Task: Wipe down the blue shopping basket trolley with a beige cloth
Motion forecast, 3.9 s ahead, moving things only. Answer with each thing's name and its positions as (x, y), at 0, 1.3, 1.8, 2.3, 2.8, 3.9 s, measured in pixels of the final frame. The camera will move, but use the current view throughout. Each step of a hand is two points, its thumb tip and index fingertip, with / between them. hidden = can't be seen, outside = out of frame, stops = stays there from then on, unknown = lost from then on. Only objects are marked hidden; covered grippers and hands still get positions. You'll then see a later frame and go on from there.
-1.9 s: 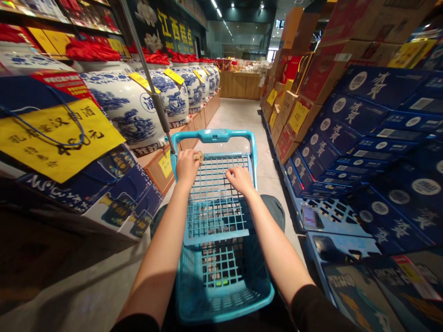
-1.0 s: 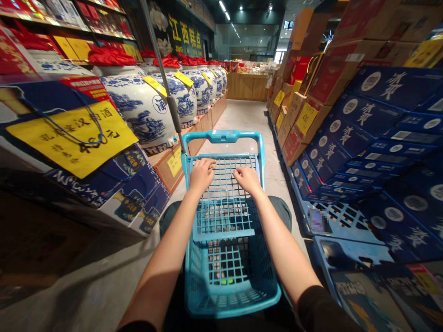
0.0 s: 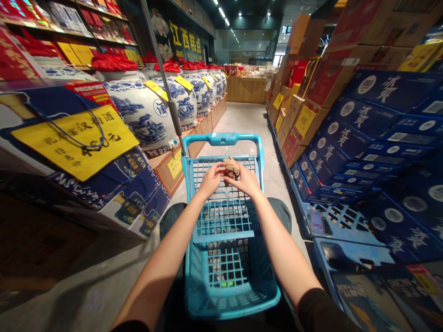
left hand: (220, 175)/(227, 166) (227, 182)/(225, 184) stops
right hand: (226, 177)/(232, 163) (239, 170)/(240, 160) (236, 176)/(233, 165) (239, 172)/(235, 168) (231, 177)/(224, 170) (242, 175)/(231, 168)

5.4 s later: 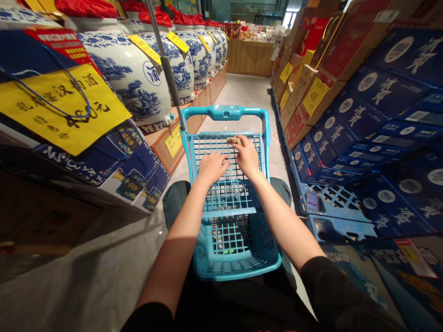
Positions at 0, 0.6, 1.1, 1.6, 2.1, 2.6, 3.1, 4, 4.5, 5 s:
beige cloth: (233, 141) (227, 145) (229, 145) (233, 143) (241, 142) (245, 141) (250, 142) (249, 142) (248, 142) (253, 142)
right hand: (240, 154)/(229, 145) (234, 155)/(221, 148) (237, 155)/(226, 150) (239, 151)/(229, 148) (243, 148)/(236, 145) (247, 150)/(239, 143) (249, 150)/(241, 145) stops

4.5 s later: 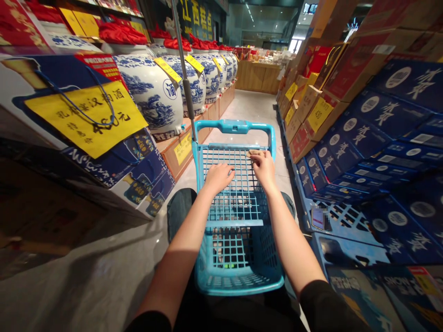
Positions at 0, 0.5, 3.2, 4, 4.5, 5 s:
beige cloth: (254, 154) (259, 154) (234, 152) (231, 150) (237, 153) (231, 155)
right hand: (254, 162)/(246, 157) (255, 162)/(248, 157) (235, 155)/(231, 160) (235, 158)/(227, 159) (240, 161)/(233, 161) (235, 163)/(228, 162)

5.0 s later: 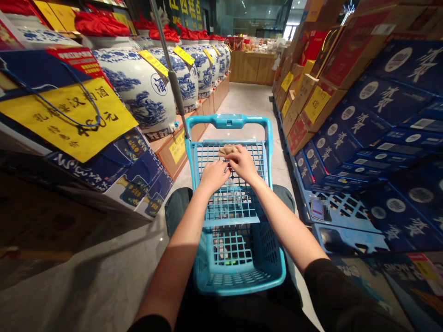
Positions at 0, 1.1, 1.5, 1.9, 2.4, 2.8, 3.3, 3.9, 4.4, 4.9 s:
beige cloth: (227, 151) (235, 149) (230, 153) (237, 149) (251, 142) (250, 142) (256, 140) (252, 142) (243, 144) (239, 167)
right hand: (232, 159)/(224, 159) (238, 157)/(233, 159) (236, 158)/(231, 161) (241, 156)/(236, 159) (248, 152)/(241, 148) (249, 151)/(241, 149) (253, 152)/(244, 144) (250, 155)/(241, 146) (245, 157)/(237, 149) (245, 177)/(231, 174)

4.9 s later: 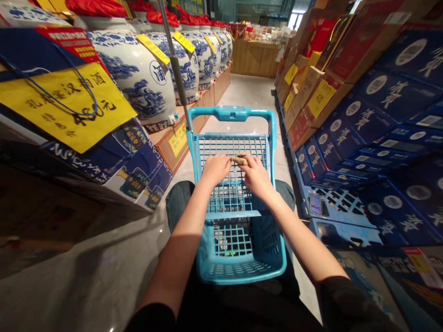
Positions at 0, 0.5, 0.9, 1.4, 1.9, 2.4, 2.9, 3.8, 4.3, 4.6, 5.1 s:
beige cloth: (240, 160) (247, 159) (241, 180) (249, 184) (256, 167) (258, 182) (264, 138) (257, 140) (254, 164) (251, 139) (246, 132)
blue shopping basket trolley: (235, 197) (235, 196) (236, 196) (237, 196) (235, 197) (236, 197) (235, 198) (233, 194) (233, 195) (232, 196) (230, 179)
left hand: (229, 161)/(232, 161) (229, 160)/(232, 159) (229, 160)/(233, 159) (229, 160)/(233, 158) (228, 160)/(232, 157) (228, 161)/(233, 158) (228, 160)/(232, 158) (228, 159)/(233, 158) (228, 160)/(233, 158) (228, 159)/(232, 158) (225, 149)/(229, 149)
right hand: (247, 171)/(233, 168) (251, 171)/(239, 165) (249, 188)/(235, 188) (257, 196)/(241, 194) (260, 178)/(248, 177) (265, 194)/(252, 192) (263, 147)/(255, 139) (259, 150)/(251, 151) (257, 179)/(246, 165) (248, 147)/(245, 137) (245, 141)/(240, 133)

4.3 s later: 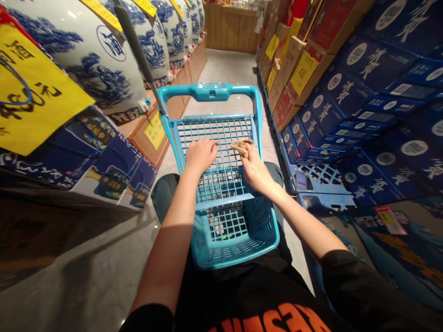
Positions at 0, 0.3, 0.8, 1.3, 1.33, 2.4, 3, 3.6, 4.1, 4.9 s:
beige cloth: (241, 148) (235, 122) (230, 114) (213, 100) (212, 102) (213, 118) (218, 103) (200, 117) (204, 120) (213, 117)
blue shopping basket trolley: (222, 183) (222, 184) (217, 167) (205, 141) (204, 140) (203, 141) (205, 142) (205, 140) (206, 147) (207, 148)
left hand: (214, 146)/(218, 144) (213, 146)/(217, 144) (209, 135)/(213, 135) (195, 114)/(198, 115) (195, 114)/(198, 114) (195, 116)/(196, 115) (197, 118)/(198, 115) (203, 123)/(198, 117) (194, 121)/(197, 113) (212, 127)/(219, 112)
right hand: (245, 163)/(233, 150) (233, 131)/(229, 120) (230, 125)/(224, 116) (217, 112)/(208, 109) (217, 113)/(207, 110) (222, 127)/(212, 131) (221, 109)/(214, 104) (206, 129)/(197, 105) (214, 123)/(210, 120) (214, 124)/(212, 123)

